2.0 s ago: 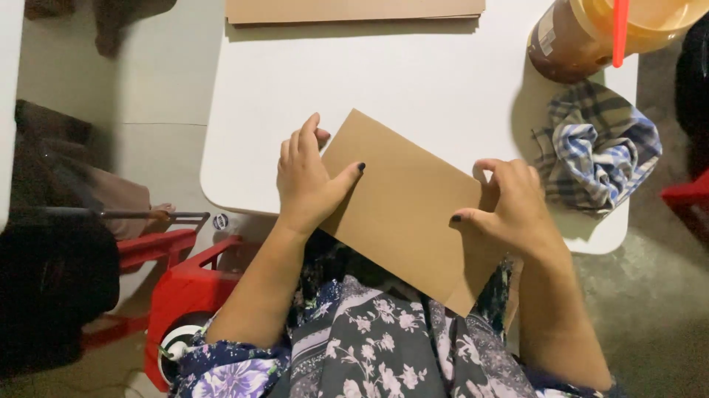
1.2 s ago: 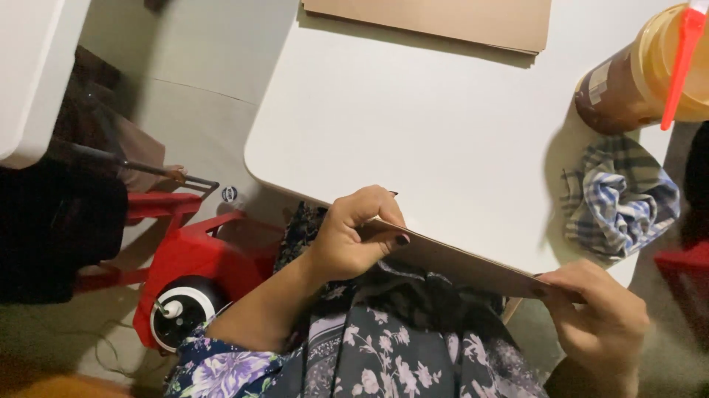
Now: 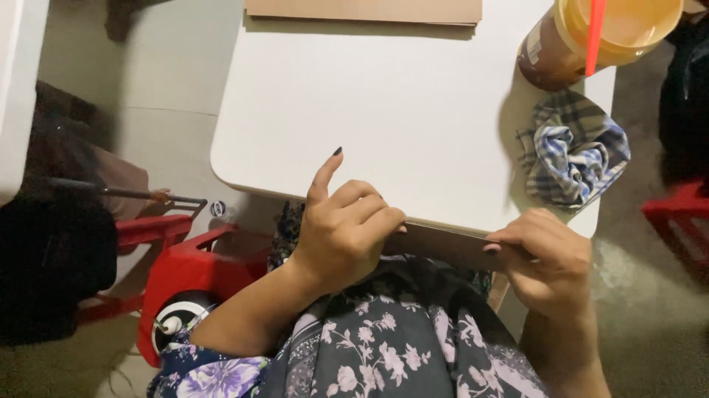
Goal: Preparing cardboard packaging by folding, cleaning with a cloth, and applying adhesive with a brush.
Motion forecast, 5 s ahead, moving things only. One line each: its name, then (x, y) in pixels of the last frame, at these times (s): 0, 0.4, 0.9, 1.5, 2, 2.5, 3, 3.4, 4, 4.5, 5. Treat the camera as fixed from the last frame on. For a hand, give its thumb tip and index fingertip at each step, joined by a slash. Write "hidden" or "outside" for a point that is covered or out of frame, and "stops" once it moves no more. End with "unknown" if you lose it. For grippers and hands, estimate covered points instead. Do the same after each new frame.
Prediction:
folded brown cardboard sleeve with window: (438, 245) (424, 213) (421, 199) (409, 194) (410, 202) (421, 201) (408, 199) (404, 195) (423, 142) (412, 130) (409, 133)
left hand: (388, 206)/(392, 224) (403, 185)/(396, 190) (418, 177)/(406, 180) (430, 179)/(430, 181) (424, 181)/(420, 184) (403, 179)/(397, 179) (388, 173)/(377, 173) (375, 169)/(365, 164) (345, 125)/(362, 138) (392, 224)/(396, 176) (352, 211)/(361, 177)
right hand: (489, 242)/(487, 242) (469, 205)/(472, 210) (463, 187)/(465, 190) (460, 191)/(459, 190) (455, 184)/(454, 183) (465, 177)/(464, 177) (454, 175)/(451, 179) (457, 175)/(448, 178) (511, 150)/(501, 159) (409, 193)/(409, 176) (454, 197)/(454, 184)

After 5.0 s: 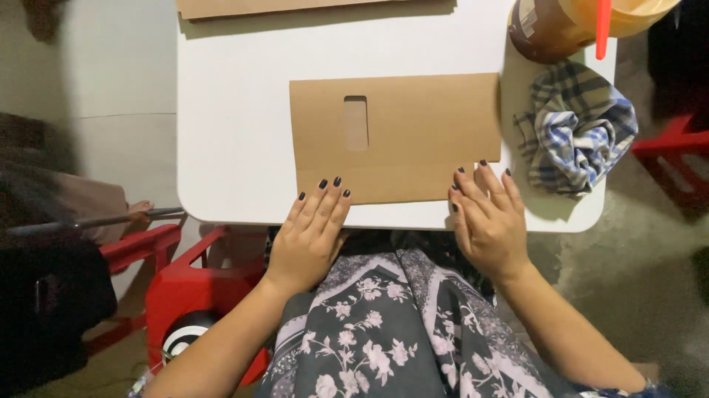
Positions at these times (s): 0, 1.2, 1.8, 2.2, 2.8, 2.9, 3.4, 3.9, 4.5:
folded brown cardboard sleeve with window: (395, 139) (394, 138) (391, 140) (390, 140) (388, 137) (388, 137) (389, 140) (396, 144) (381, 155)
left hand: (344, 231)/(350, 197) (357, 217)/(368, 196) (358, 228)/(369, 204) (331, 231)/(345, 208) (360, 221)/(368, 202) (360, 220)/(368, 199) (344, 207)/(324, 202) (331, 114)/(325, 88) (309, 95)/(312, 99)
right hand: (453, 206)/(451, 191) (416, 200)/(417, 196) (438, 206)/(439, 197) (449, 204)/(446, 198) (381, 213)/(381, 202) (382, 209)/(383, 201) (383, 213)/(382, 204) (434, 100)/(428, 91) (457, 93)/(452, 96)

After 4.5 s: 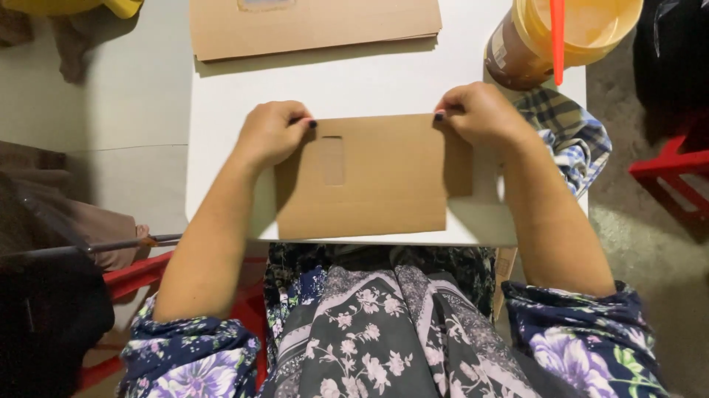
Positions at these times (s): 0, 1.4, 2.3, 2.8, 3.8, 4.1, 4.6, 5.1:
folded brown cardboard sleeve with window: (374, 175) (356, 136) (344, 139) (354, 155) (362, 149) (366, 150) (368, 151) (398, 175)
left hand: (308, 123)/(310, 125) (388, 230)/(385, 241) (395, 236)/(401, 260) (390, 252)/(394, 279) (383, 253)/(395, 268) (380, 263)/(389, 286) (390, 266)/(401, 288) (313, 189)/(319, 185)
right hand: (442, 117)/(438, 121) (421, 156)/(416, 168) (392, 213)/(393, 221) (397, 202)/(409, 221) (428, 164)/(437, 195) (454, 143)/(460, 173) (473, 97)/(462, 123) (466, 93)/(460, 121)

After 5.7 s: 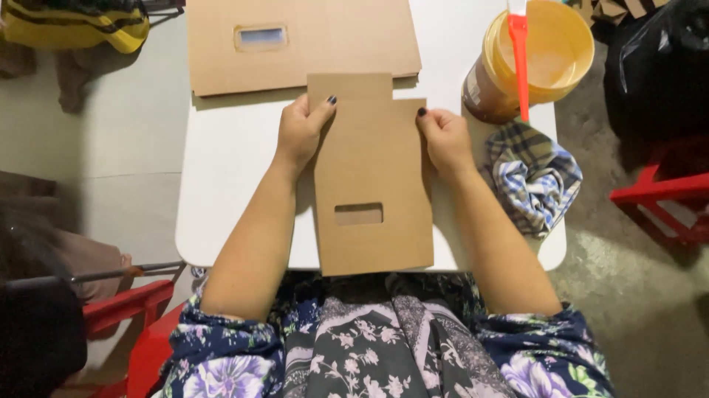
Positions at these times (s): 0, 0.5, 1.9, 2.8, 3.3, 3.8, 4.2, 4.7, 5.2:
folded brown cardboard sleeve with window: (371, 177) (363, 180) (388, 215) (511, 294) (485, 283) hidden hidden hidden hidden
flat brown cardboard sheets with window: (301, 39) (301, 39) (301, 39) (301, 39) (301, 39) (301, 39) (301, 39) (301, 39) (304, 18)
blue and white plaid cloth: (532, 177) (532, 177) (532, 177) (525, 191) (513, 188) (519, 174) (530, 161) (532, 168) (532, 168)
left hand: (334, 100)/(331, 109) (321, 109)/(317, 119) (436, 145)/(418, 145) (502, 231)/(530, 204) (529, 220)/(538, 176) (469, 192)/(479, 150) (226, 49)/(190, 34) (209, 69)/(181, 59) (203, 69)/(190, 50)
right hand: (422, 115)/(422, 133) (415, 132)/(419, 152) (445, 238)/(434, 234) (543, 322)/(552, 313) (541, 302)/(545, 297) (493, 229)/(518, 192) (551, 217)/(539, 186) (419, 67)/(435, 51) (410, 63)/(422, 52)

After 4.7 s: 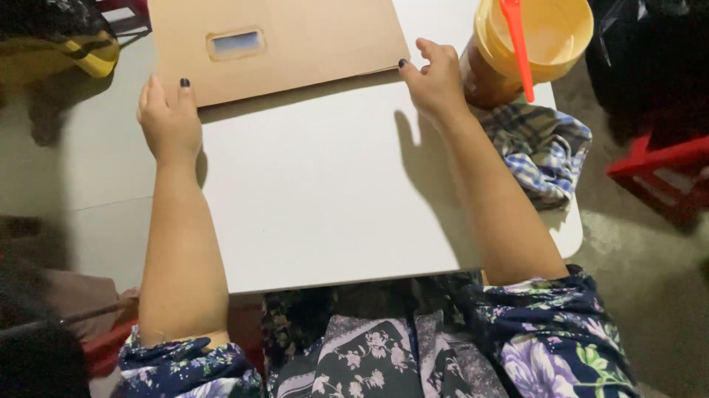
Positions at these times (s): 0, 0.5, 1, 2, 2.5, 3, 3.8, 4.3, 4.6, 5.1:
flat brown cardboard sheets with window: (279, 44) (278, 21) (277, 32) (361, 204) (357, 206) (365, 200) (373, 194) (350, 192) stops
left hand: (183, 86)/(152, 77) (176, 86)/(160, 67) (176, 100)/(178, 102) (216, 173)/(217, 139) (221, 203)/(227, 173) (222, 206)/(226, 176) (220, 208)/(223, 178) (223, 191)/(214, 166) (218, 191)/(219, 164) (230, 196)/(220, 167)
right hand: (406, 60)/(421, 42) (396, 57)/(407, 44) (405, 67)/(418, 41) (487, 252)/(495, 221) (468, 239)/(481, 213) (485, 217)/(499, 211) (496, 208)/(495, 188) (469, 212)/(474, 183) (471, 213)/(483, 180) (470, 209)/(482, 178)

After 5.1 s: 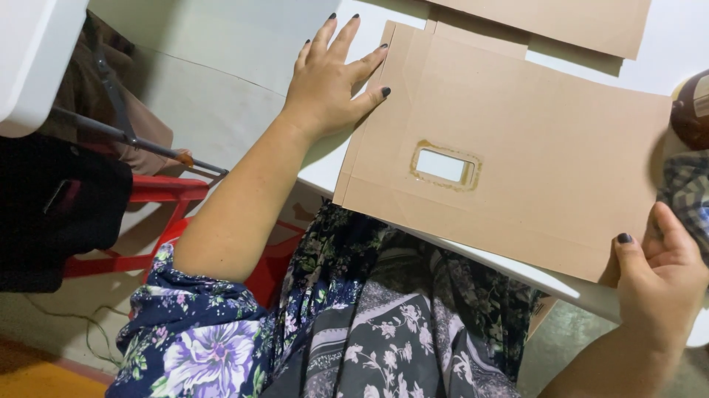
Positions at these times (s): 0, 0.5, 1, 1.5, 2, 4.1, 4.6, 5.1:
blue and white plaid cloth: (687, 197) (687, 197) (687, 197) (687, 197) outside outside stops
left hand: (383, 89)/(385, 55) (385, 89)/(384, 52) (450, 233)/(440, 161) (445, 256)/(444, 158) (448, 252)/(458, 153) (422, 244)/(460, 166) (428, 259)/(479, 178) (455, 203)/(478, 178)
right hand: (625, 235)/(663, 209) (625, 235)/(661, 208) (622, 239)/(657, 210) (616, 237)/(645, 213) outside unknown

